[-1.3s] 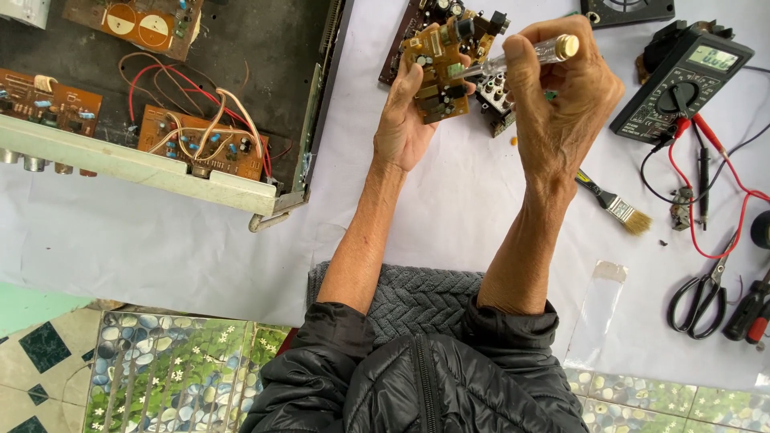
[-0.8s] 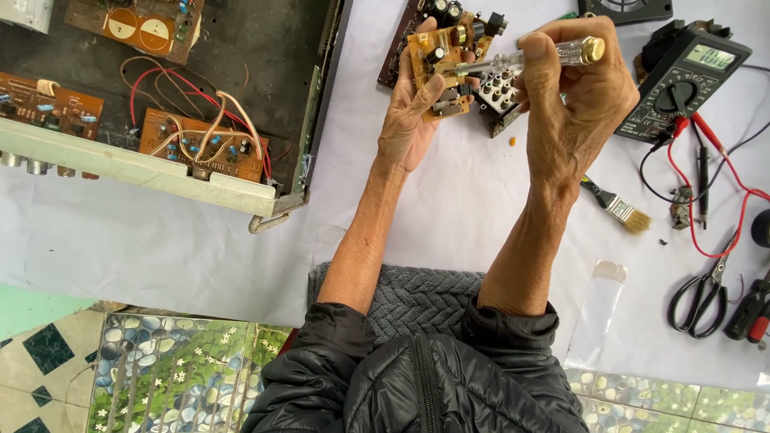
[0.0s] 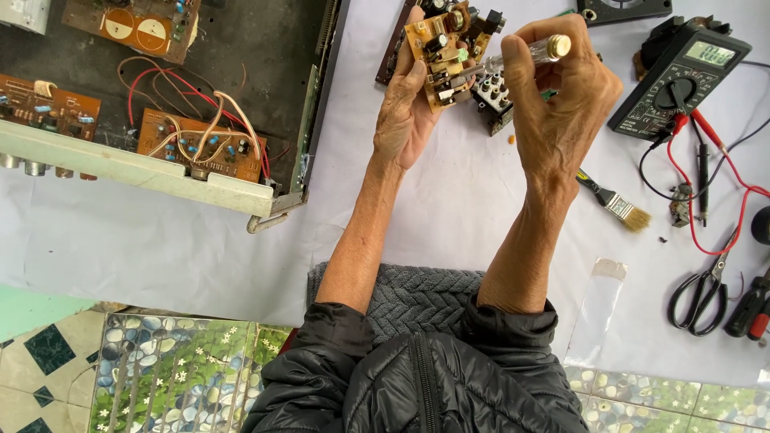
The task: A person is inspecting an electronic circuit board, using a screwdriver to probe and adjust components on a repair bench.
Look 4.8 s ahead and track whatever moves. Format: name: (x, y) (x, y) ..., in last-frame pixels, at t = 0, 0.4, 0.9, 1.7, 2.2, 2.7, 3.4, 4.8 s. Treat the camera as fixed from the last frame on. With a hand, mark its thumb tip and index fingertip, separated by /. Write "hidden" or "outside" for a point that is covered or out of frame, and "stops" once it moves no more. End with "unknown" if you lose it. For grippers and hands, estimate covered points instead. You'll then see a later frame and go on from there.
small yellow-brown circuit board: (436, 65) (439, 62) (434, 63) (433, 67) (435, 66) (438, 63) (430, 51) (423, 45)
clear tester screwdriver with gold cap: (507, 61) (522, 60) (516, 62) (515, 56) (503, 56) (493, 60) (502, 54) (479, 56)
left hand: (421, 61)/(416, 14) (430, 74)/(418, 13) (429, 78)/(415, 16) (435, 87)/(412, 38) (446, 85)/(418, 33) (458, 86)/(420, 29) (452, 76)/(407, 20) (447, 73)/(401, 24)
right hand: (514, 33)/(517, 55) (530, 30)/(533, 53) (525, 32)/(527, 50) (525, 34)/(525, 49) (504, 34)/(510, 52) (485, 39)/(496, 58) (497, 31)/(503, 50) (464, 37)/(475, 51)

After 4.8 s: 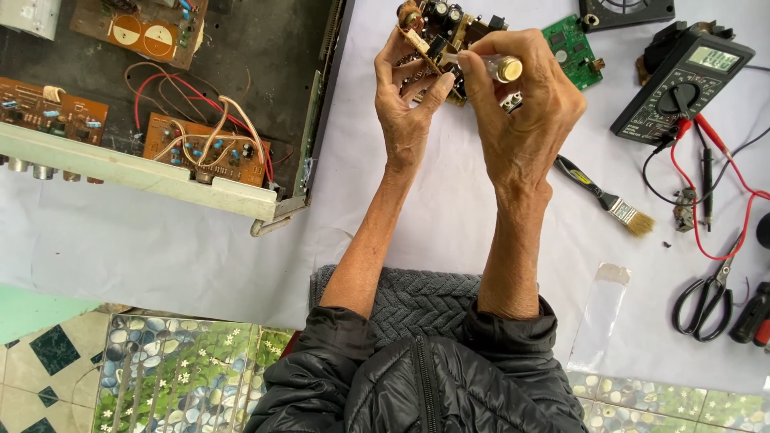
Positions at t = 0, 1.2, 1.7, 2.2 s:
small yellow-brown circuit board: (426, 51) (416, 64) stops
clear tester screwdriver with gold cap: (481, 64) (506, 68) (485, 70) (509, 64)
left hand: (450, 78)/(404, 30) (399, 66)/(389, 23) stops
right hand: (466, 45)/(477, 58) (524, 39)/(525, 62) (491, 45)/(502, 61) (526, 39)/(529, 50)

